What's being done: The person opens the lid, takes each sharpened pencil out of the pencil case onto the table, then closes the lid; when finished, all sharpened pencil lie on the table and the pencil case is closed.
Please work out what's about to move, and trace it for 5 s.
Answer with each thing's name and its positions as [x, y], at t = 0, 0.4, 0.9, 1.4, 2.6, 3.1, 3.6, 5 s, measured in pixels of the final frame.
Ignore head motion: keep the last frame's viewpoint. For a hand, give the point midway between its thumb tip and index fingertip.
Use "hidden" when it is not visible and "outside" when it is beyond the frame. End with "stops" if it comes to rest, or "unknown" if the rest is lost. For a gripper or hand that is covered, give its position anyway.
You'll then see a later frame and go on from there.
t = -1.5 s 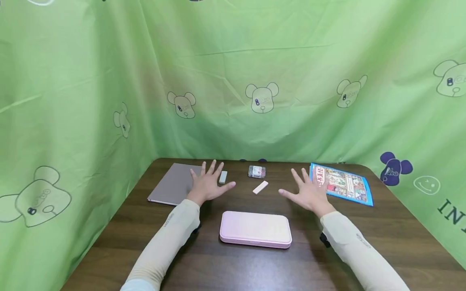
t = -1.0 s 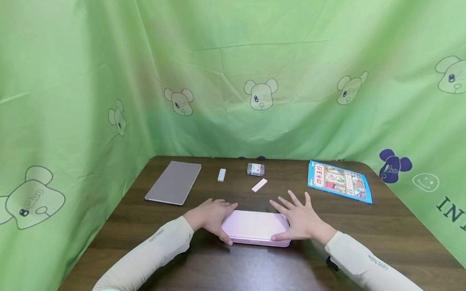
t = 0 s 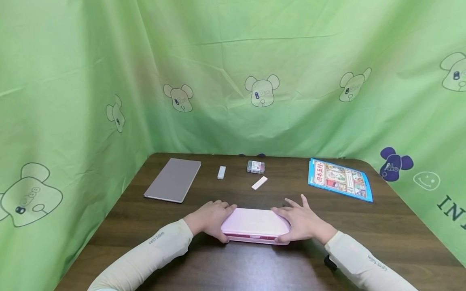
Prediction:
pink pencil case: [256, 226] [255, 225] [255, 224] [255, 223] [255, 213] stops
light blue pencil: hidden hidden hidden [254, 216] [254, 216] [254, 216] [254, 216] [272, 210]
right hand: [278, 226] [280, 222] [281, 218] [282, 209] [279, 185] [293, 189] [286, 219] [304, 212]

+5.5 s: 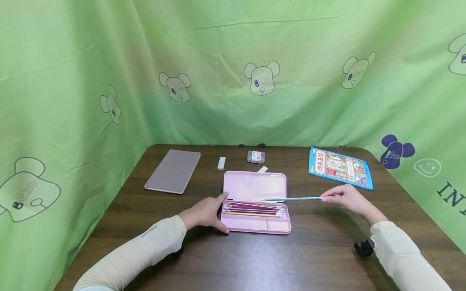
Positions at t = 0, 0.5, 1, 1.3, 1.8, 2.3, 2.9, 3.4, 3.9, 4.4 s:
light blue pencil: [293, 199] [311, 197] [317, 201] [317, 203] [316, 204] [316, 207] [310, 209] stops
right hand: [328, 201] [346, 201] [352, 205] [350, 206] [346, 208] [344, 205] [328, 199] [311, 200] [298, 205] [287, 212]

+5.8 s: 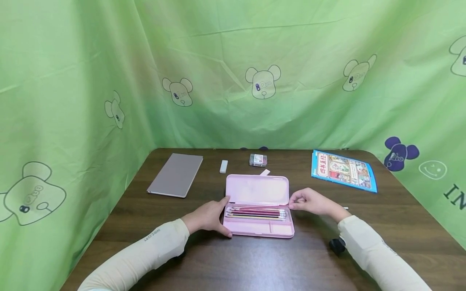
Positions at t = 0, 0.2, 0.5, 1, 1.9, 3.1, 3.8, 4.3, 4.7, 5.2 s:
red pencil: [262, 208] [269, 207] [279, 205] [299, 206] [323, 211] [318, 210] [314, 209] stops
right hand: [294, 210] [300, 209] [311, 207] [333, 210] [359, 215] [345, 210] [331, 208] [322, 207] [316, 207] [307, 212]

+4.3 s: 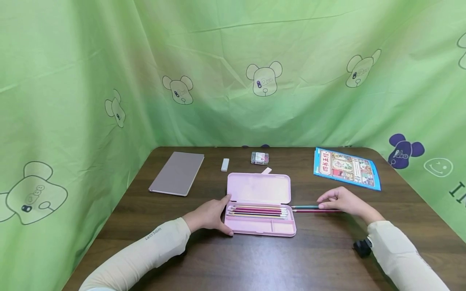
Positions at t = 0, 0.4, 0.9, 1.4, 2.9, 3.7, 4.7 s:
red pencil: hidden hidden hidden [259, 211] [259, 210] [265, 204] [285, 203]
right hand: [324, 206] [318, 206] [309, 210] [296, 212] [290, 220] [293, 205] [315, 205]

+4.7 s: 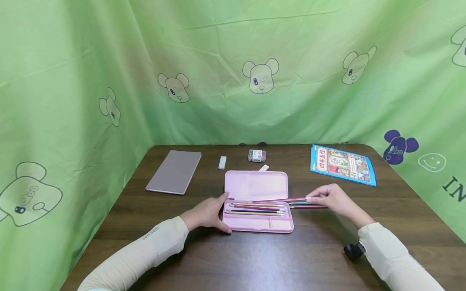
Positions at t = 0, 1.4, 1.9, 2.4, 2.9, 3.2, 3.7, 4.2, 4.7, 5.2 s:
red pencil: [282, 200] [320, 202] [326, 208] [323, 212] stops
right hand: [312, 202] [356, 208] [361, 212] [355, 215] [354, 215] [353, 214] [345, 210] [334, 207] [324, 206] [315, 207]

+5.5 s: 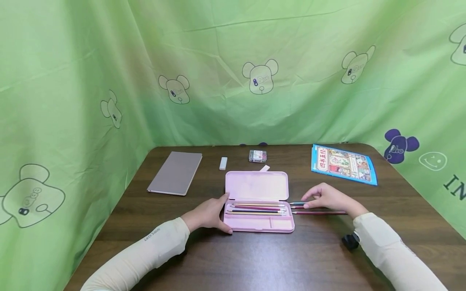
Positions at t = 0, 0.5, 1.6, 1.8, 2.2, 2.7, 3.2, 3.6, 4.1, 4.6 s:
dark navy pencil: [256, 211] [256, 211] [256, 211] [257, 210] [258, 210] [269, 204] [283, 201] [300, 202] [322, 204] [329, 213]
right hand: [308, 206] [296, 207] [288, 215] [288, 215] [287, 212] [298, 201] [315, 200] [334, 201] [361, 206] [369, 214]

